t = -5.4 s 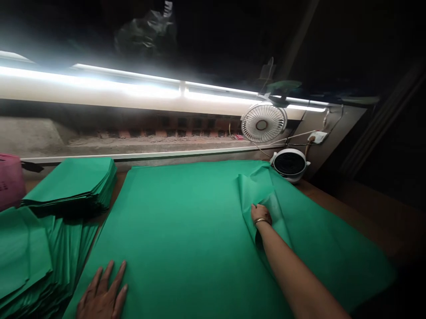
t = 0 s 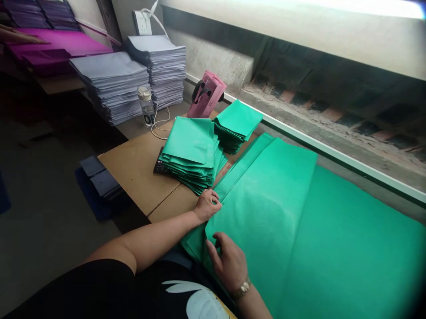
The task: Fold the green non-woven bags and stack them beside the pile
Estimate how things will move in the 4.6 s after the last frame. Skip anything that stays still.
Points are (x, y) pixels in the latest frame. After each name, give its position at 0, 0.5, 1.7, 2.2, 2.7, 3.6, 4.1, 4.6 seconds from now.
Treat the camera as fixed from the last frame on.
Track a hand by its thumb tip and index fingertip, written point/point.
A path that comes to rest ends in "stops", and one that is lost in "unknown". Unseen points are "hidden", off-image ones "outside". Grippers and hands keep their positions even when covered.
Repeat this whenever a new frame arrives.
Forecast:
green non-woven bag: (263, 217) (253, 214) (250, 230) (296, 248) (281, 215) (282, 216) (280, 214) (273, 214)
left hand: (219, 204)/(219, 207) (217, 202)/(218, 207) (217, 200)/(229, 186) (227, 221)/(237, 224) (242, 211)/(229, 214) (253, 233)/(257, 212) (236, 227)/(252, 213) (246, 196)/(257, 195)
right hand: (211, 241)/(214, 239) (265, 245)/(267, 222) (269, 316)/(262, 285) (371, 259)/(347, 260) (316, 280)/(315, 292) (308, 269)/(308, 277) (276, 271)/(291, 257) (319, 198)/(322, 195)

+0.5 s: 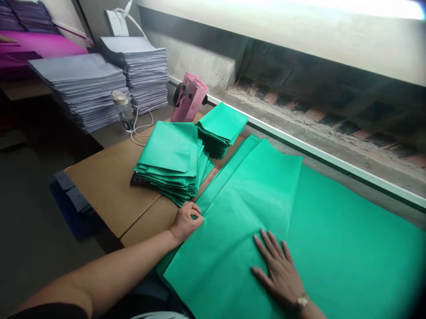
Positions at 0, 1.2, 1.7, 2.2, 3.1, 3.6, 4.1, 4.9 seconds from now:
green non-woven bag: (240, 226) (236, 245) (285, 268) (269, 226) (270, 226) (268, 224) (263, 223) (278, 248)
left hand: (201, 215)/(201, 220) (200, 213)/(213, 196) (209, 239)/(220, 242) (227, 225)/(213, 228) (239, 250)/(244, 223) (221, 243)/(238, 225) (232, 205)/(244, 203) (239, 222)/(225, 224)
right hand: (254, 261)/(256, 234) outside/(251, 314) (366, 278)/(341, 277) (310, 301)/(310, 313) (301, 286)/(301, 295) (267, 291)/(282, 272) (308, 201)/(311, 198) (310, 294)/(303, 303)

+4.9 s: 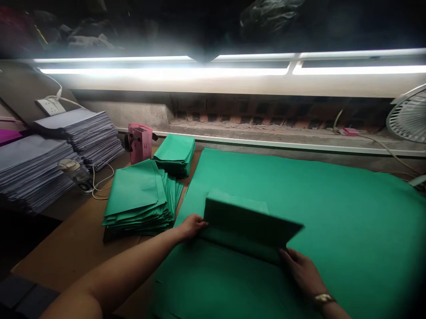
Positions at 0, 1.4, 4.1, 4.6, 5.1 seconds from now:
green non-woven bag: (246, 227) (239, 226) hidden (141, 190) (141, 190)
left hand: (212, 223)/(203, 231) (223, 207)/(222, 195) unknown
right hand: (279, 249)/(282, 261) (246, 204)/(250, 197) unknown

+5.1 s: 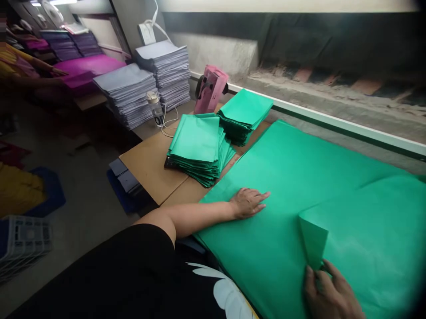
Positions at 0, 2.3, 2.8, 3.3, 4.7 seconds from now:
green non-woven bag: hidden (299, 221) (274, 206) (308, 252) (269, 208)
left hand: (267, 208)/(269, 194) (233, 210)/(240, 193) unknown

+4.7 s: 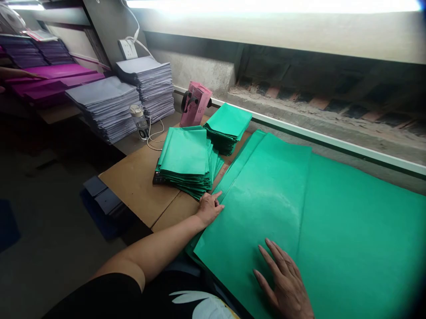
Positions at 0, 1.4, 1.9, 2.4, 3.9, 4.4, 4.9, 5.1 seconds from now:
green non-woven bag: (263, 217) (257, 227) (285, 253) (282, 221) (284, 215) (275, 210) (271, 243) (278, 245)
left hand: (222, 206)/(222, 192) (216, 204)/(215, 180) (233, 212)/(232, 211) (243, 216)/(231, 220) (239, 234)/(254, 213) (245, 200)/(257, 196) (233, 236)/(244, 232) (248, 220)/(243, 219)
right hand: (258, 271)/(260, 248) outside/(279, 286) unknown

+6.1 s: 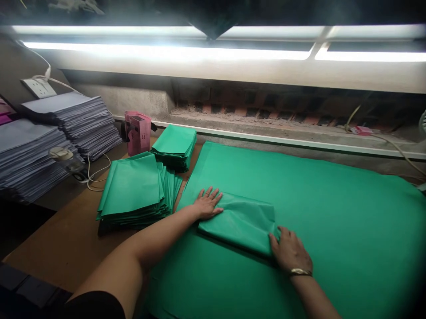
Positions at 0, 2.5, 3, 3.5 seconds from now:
green non-woven bag: (240, 222) hidden (137, 178) (130, 184)

